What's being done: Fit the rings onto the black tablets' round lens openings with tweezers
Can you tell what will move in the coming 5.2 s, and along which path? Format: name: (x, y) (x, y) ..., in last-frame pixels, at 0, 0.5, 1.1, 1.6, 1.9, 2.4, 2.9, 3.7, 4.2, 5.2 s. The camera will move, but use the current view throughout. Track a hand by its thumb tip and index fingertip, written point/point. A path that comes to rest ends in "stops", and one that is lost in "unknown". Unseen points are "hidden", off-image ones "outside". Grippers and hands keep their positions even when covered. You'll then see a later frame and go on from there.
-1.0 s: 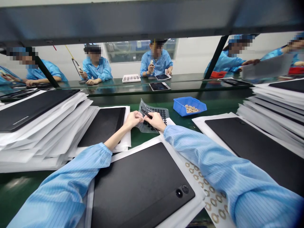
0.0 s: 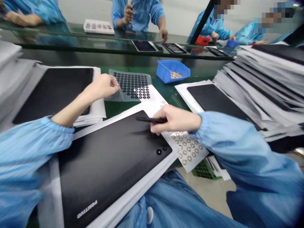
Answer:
black tweezers: (151, 120) (171, 135) (171, 141) (198, 137) (193, 136) (192, 137) (208, 117) (190, 50) (181, 55) (160, 66)
left hand: (123, 93)/(119, 95) (131, 101)/(131, 102) (134, 101)/(133, 102) (159, 157)/(169, 153) (159, 157)/(168, 151) (159, 156)/(168, 152) (159, 152)/(160, 153) (156, 153)/(158, 155) (156, 153)/(157, 154) (145, 123)/(142, 124)
right hand: (151, 129)/(155, 132) (167, 144)/(170, 148) (165, 146)/(175, 151) (186, 134)/(178, 142) (176, 141)/(176, 139) (175, 141)/(176, 140) (187, 122)/(189, 125) (184, 55)/(181, 54) unknown

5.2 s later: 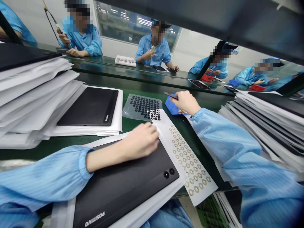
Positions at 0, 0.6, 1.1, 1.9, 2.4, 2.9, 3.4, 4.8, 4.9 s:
black tweezers: (171, 96) (125, 104) (125, 108) (126, 111) (144, 100) (154, 99) (151, 102) (145, 101) (147, 100)
left hand: (156, 142)/(152, 142) (135, 124)/(127, 118) (135, 125)/(129, 118) (131, 127)/(128, 119) (132, 125)/(128, 123) (135, 115)/(132, 114) (135, 116)/(130, 108) (133, 106)/(135, 100) (133, 105)/(135, 100)
right hand: (168, 101)/(171, 102) (123, 111)/(126, 111) (125, 113)/(127, 110) (129, 117)/(131, 119) (142, 105)/(145, 106) (152, 103)/(153, 101) (148, 105)/(149, 104) (140, 104)/(141, 104) (140, 104)/(140, 104)

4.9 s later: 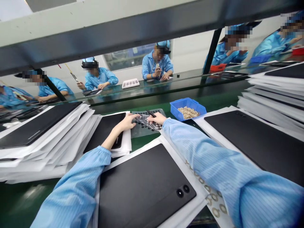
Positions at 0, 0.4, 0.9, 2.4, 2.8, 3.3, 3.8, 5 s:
black tweezers: (152, 115) (152, 114) (149, 119) hidden (150, 107) (189, 132) (212, 158) (185, 154)
black tablet with white liner: (144, 189) (144, 189) (144, 189) (144, 189) (144, 189) (144, 189) (144, 189) (150, 186)
left hand: (139, 123)/(140, 118) (140, 121)/(139, 119) (141, 126)/(140, 123) (151, 140)/(154, 135) (152, 139)/(154, 136) (164, 151)/(167, 150) (172, 162)/(174, 157) (153, 134)/(147, 143)
right hand: (146, 120)/(146, 119) (148, 119)/(149, 118) (148, 121)/(148, 117) (151, 117)/(152, 113) (150, 111)/(153, 112) (172, 128)/(182, 140) (200, 152)/(206, 164) (171, 159)/(179, 157)

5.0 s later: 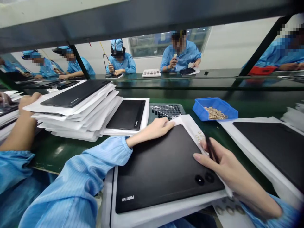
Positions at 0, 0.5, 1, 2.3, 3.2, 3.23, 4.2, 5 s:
black tweezers: (211, 149) (231, 157) (262, 165) (224, 141) (219, 163) (219, 164) (222, 167) (231, 175)
black tablet with white liner: (164, 168) (129, 107) (125, 112) stops
left hand: (176, 124)/(167, 131) (128, 90)/(124, 98) unknown
right hand: (195, 150)/(202, 151) (210, 157)/(215, 162) (245, 146)/(234, 170) (208, 136)/(214, 142) (200, 163)/(208, 168) (200, 163)/(208, 168) (203, 166)/(208, 172) (207, 175)/(214, 175)

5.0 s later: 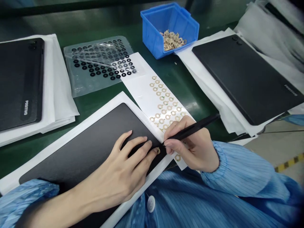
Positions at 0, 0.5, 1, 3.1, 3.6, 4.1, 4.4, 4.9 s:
black tweezers: (190, 130) hidden outside (116, 46) (166, 141) (165, 144) (186, 137) (200, 154)
small gold ring: (157, 151) (190, 83) hidden hidden hidden hidden hidden hidden
left hand: (147, 166)/(157, 151) (148, 160)/(151, 156) (145, 156)/(148, 153) (108, 75)/(111, 81) (132, 130)/(124, 140) (133, 128)/(125, 139) (140, 156)/(146, 149) (139, 165)/(154, 154)
right hand: (165, 141)/(172, 138) (220, 25)/(230, 39) outside (113, 64)/(118, 71) (162, 152)/(165, 157) (160, 151)/(168, 157) (167, 143)/(165, 152) (166, 148)/(169, 151)

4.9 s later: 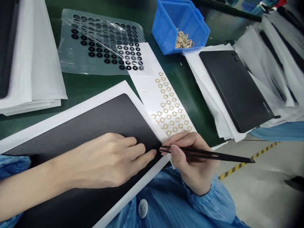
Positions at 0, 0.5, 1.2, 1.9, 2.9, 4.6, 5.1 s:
black tweezers: (207, 155) (206, 153) (207, 151) (203, 146) hidden (192, 25) hidden
black tablet with white liner: (83, 161) (83, 161) (83, 161) (83, 161) (83, 161) hidden outside
left hand: (140, 162)/(154, 152) (140, 161)/(153, 152) (142, 161)/(150, 154) (142, 161)/(153, 152) (143, 156)/(141, 152) unknown
right hand: (169, 146)/(174, 150) (165, 145)/(172, 151) (165, 144)/(171, 151) (165, 142)/(173, 150) (141, 56)/(154, 67) (158, 25)/(164, 59) unknown

